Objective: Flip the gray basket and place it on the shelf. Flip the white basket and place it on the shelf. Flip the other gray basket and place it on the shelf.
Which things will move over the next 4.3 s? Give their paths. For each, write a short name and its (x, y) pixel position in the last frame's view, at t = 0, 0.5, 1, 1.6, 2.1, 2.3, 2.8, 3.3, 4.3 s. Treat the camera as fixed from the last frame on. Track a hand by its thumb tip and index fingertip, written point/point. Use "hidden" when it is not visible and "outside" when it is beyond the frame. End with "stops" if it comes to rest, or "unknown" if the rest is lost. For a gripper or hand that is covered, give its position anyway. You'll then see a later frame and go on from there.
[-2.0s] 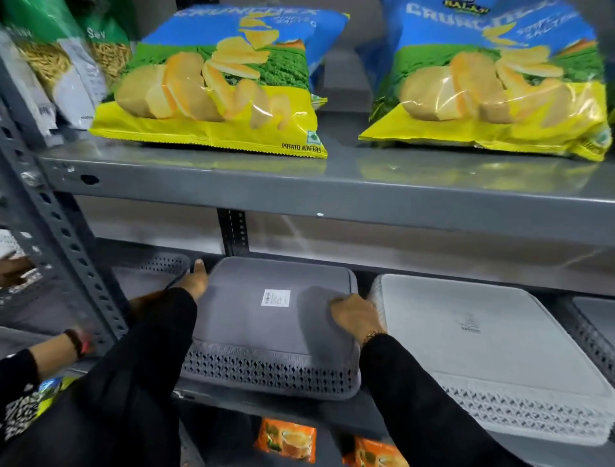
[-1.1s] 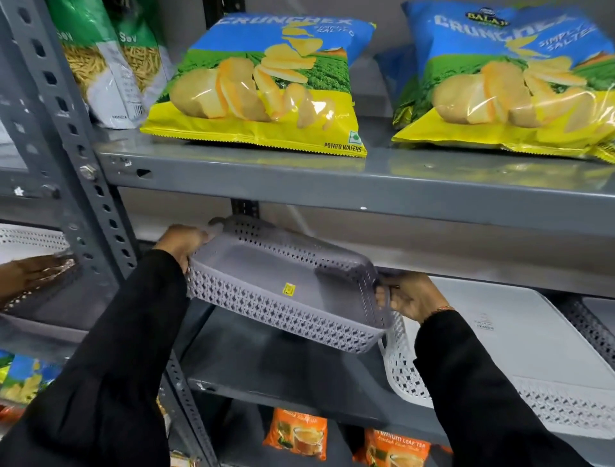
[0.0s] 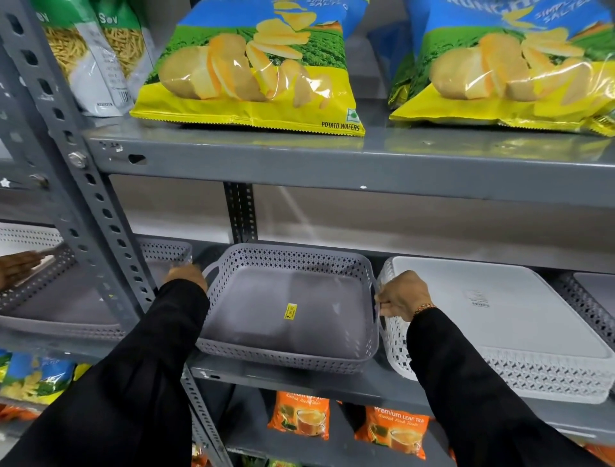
white perforated plastic basket: (495, 323) (495, 323) (479, 324) (483, 302) (490, 293) (487, 312) (486, 333) (488, 332) (464, 326)
gray perforated plastic basket: (593, 303) (593, 303) (593, 303) (593, 303) (593, 303) (593, 303) (593, 303) (593, 303) outside
left hand: (190, 278)/(185, 275) (228, 283)/(216, 272) (415, 249)/(407, 264) (403, 211)/(395, 252) (396, 250)/(389, 254) (394, 276)/(386, 270) (407, 280)/(388, 290) (382, 281)/(375, 271) outside
right hand: (377, 298)/(382, 294) (394, 287)/(392, 288) (524, 280)/(527, 284) (572, 251)/(552, 274) (589, 272)/(582, 274) (578, 296)/(581, 293) (596, 308)/(582, 304) (610, 306)/(598, 303) outside

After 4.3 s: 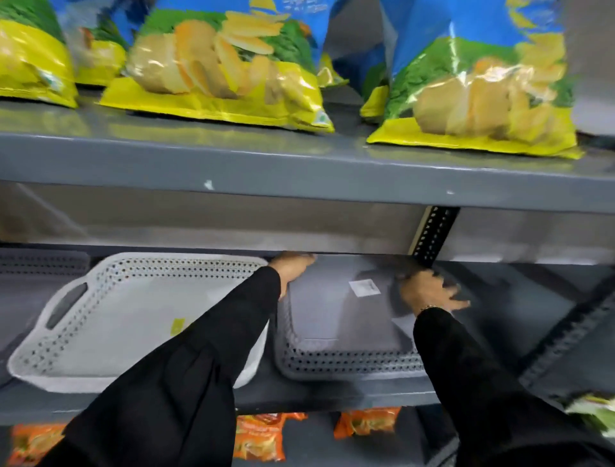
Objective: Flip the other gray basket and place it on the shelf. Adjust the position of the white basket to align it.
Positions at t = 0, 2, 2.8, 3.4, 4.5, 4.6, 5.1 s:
white perforated plastic basket: (144, 320) (144, 320) (170, 320) (169, 316) (173, 309) (173, 311) (171, 317)
gray perforated plastic basket: (360, 316) (374, 317) (343, 313) stops
left hand: (316, 254)/(311, 258) (286, 305)/(277, 305) (57, 303)/(42, 279) (64, 299)/(65, 296) (75, 293)/(70, 296) (74, 296)/(72, 298) (73, 304)/(74, 302)
right hand: (403, 280)/(431, 276) (465, 299)/(466, 298) (273, 292)/(288, 291) (280, 299)/(285, 301) (282, 293)/(288, 291) (281, 294)/(288, 292) (281, 303)/(284, 299)

